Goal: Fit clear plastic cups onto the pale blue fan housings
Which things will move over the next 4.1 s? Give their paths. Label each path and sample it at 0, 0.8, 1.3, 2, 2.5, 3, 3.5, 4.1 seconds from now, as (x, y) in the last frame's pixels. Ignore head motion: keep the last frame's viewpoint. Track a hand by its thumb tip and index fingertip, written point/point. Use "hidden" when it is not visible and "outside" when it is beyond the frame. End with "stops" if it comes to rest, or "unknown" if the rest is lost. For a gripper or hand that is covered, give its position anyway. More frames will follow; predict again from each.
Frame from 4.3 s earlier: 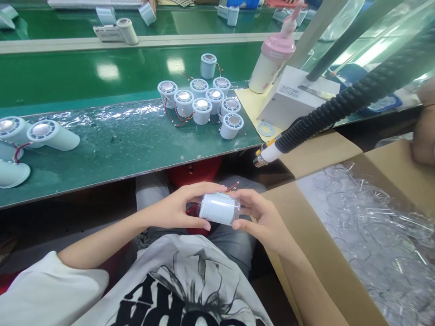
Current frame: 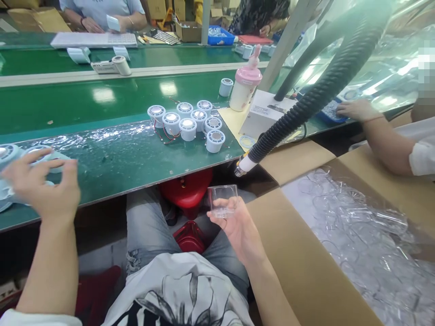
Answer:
clear plastic cup: (223, 201) (219, 191) (196, 204) (206, 209) (202, 212) (200, 216) stops
pale blue fan housing: (157, 115) (134, 134) (162, 214) (198, 209) (198, 211) (196, 217) stops
left hand: (81, 156)/(81, 156) (142, 143)/(143, 131) (175, 192)/(178, 204) (202, 230)/(208, 198) (195, 220)/(204, 192) (192, 240)/(205, 197) stops
right hand: (236, 203)/(230, 208) (230, 191)/(222, 192) (197, 216)/(189, 198) (215, 201)/(219, 213) (211, 229)/(206, 209) (210, 235)/(209, 207) (211, 225)/(210, 205) (213, 204)/(211, 210)

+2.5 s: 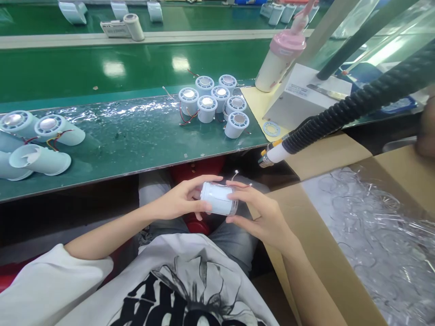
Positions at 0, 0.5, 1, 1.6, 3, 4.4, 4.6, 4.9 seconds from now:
clear plastic cup: (223, 200) (222, 205) (222, 206) (223, 207) (223, 206) (199, 26) (193, 47) (193, 47)
pale blue fan housing: (217, 198) (215, 204) (216, 205) (217, 206) (221, 206) (199, 24) (192, 45) (192, 45)
pale blue fan housing: (188, 101) (188, 101) (188, 101) (188, 101) (188, 101) (188, 101) (188, 101) (173, 124)
left hand: (213, 208)/(222, 179) (209, 227)/(225, 184) (207, 230)/(224, 184) (206, 228)/(224, 185) (209, 228)/(226, 186) (206, 18)/(199, 41) (195, 57)/(190, 64) (178, 106)/(172, 114)
right hand: (229, 218)/(226, 197) (227, 224)/(228, 195) (232, 215)/(230, 193) (234, 193)/(227, 198) (230, 219)/(228, 191) (342, 187)/(346, 199) unknown

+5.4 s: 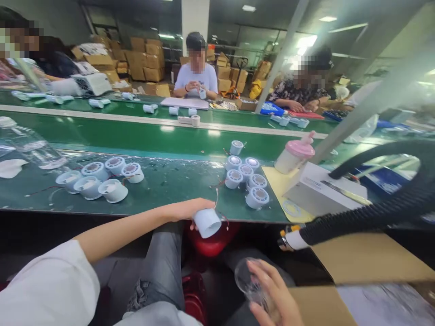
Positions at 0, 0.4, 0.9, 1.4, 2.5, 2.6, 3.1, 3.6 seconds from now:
pale blue fan housing: (207, 222) (212, 269) (227, 258) (237, 270) (242, 280) stops
clear plastic cup: (253, 283) (239, 264) (238, 266) (244, 273) (248, 283) (248, 284) stops
left hand: (214, 206)/(212, 219) (229, 266)/(229, 269) (232, 283)/(241, 243) (235, 289)/(249, 255) (229, 304)/(253, 260) (229, 303)/(252, 260) (229, 300)/(253, 261) (229, 300)/(253, 263)
right hand: (255, 301)/(248, 270) (238, 273)/(231, 252) (243, 268)/(241, 278) (258, 274)/(258, 284) (258, 297)/(256, 271) (259, 293)/(255, 271) (263, 274)/(254, 276) (260, 262)/(247, 287)

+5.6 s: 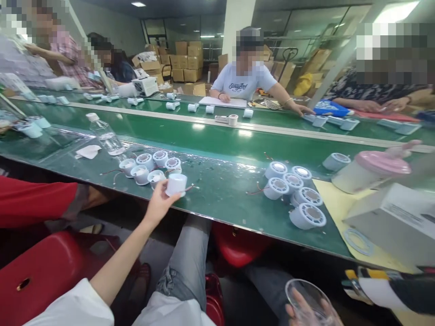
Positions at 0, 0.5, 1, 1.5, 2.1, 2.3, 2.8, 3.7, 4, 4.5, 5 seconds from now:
pale blue fan housing: (176, 185) (174, 175) stops
pale blue fan housing: (275, 188) (275, 188) (256, 192) (256, 284) (257, 293) (270, 287) (283, 298) (287, 312) (289, 315) (287, 314) (290, 306)
clear plastic cup: hidden hidden hidden (303, 284) (292, 296) (299, 315) (297, 309) (302, 323) outside (303, 325) (302, 315)
left hand: (183, 194)/(175, 183) (221, 172)/(223, 161) (256, 200)/(264, 193) (285, 279)/(279, 293) (284, 288)/(279, 298) (286, 295)/(290, 289) outside/(303, 293) outside/(312, 297) outside/(310, 299) outside/(309, 300) (280, 323)/(306, 282)

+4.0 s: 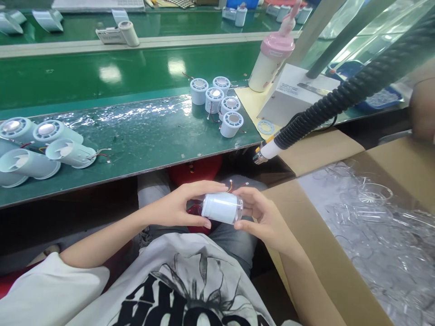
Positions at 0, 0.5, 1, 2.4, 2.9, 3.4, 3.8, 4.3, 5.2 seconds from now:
pale blue fan housing: (220, 207) (220, 207) (222, 200) (103, 164) (90, 148) stops
pale blue fan housing: (198, 91) (198, 91) (198, 91) (198, 91) (198, 91) (183, 86) (193, 201) (205, 197) (214, 200)
clear plastic cup: (227, 208) (226, 208) (227, 201) hidden (243, 193) (231, 188) (220, 184) (225, 192) (218, 201)
left hand: (210, 228)/(228, 189) (208, 228)/(227, 190) (212, 217)/(226, 179) (110, 168)/(85, 155) (179, 98)/(176, 89) (192, 78)/(189, 89) (206, 188)/(210, 194) (211, 197)/(216, 194) (213, 215)/(221, 187)
right hand: (233, 225)/(234, 196) (235, 208)/(232, 197) (240, 193)/(231, 197) unknown

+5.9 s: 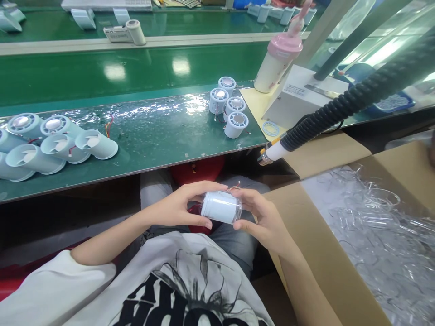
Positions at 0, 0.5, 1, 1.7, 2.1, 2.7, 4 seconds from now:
clear plastic cup: (226, 208) (226, 208) (227, 209) (228, 214) (230, 217) (228, 216) (222, 214)
left hand: (212, 228)/(228, 188) (211, 229)/(228, 189) (209, 228)/(229, 191) (208, 233)/(227, 189) (206, 236)/(229, 193) (208, 236)/(231, 199) (207, 231)/(225, 189)
right hand: (232, 224)/(232, 196) (237, 209)/(233, 196) (239, 197)/(232, 199) (242, 211)/(236, 203) (243, 215)/(238, 205) (237, 192)/(226, 217) (226, 235)/(224, 198)

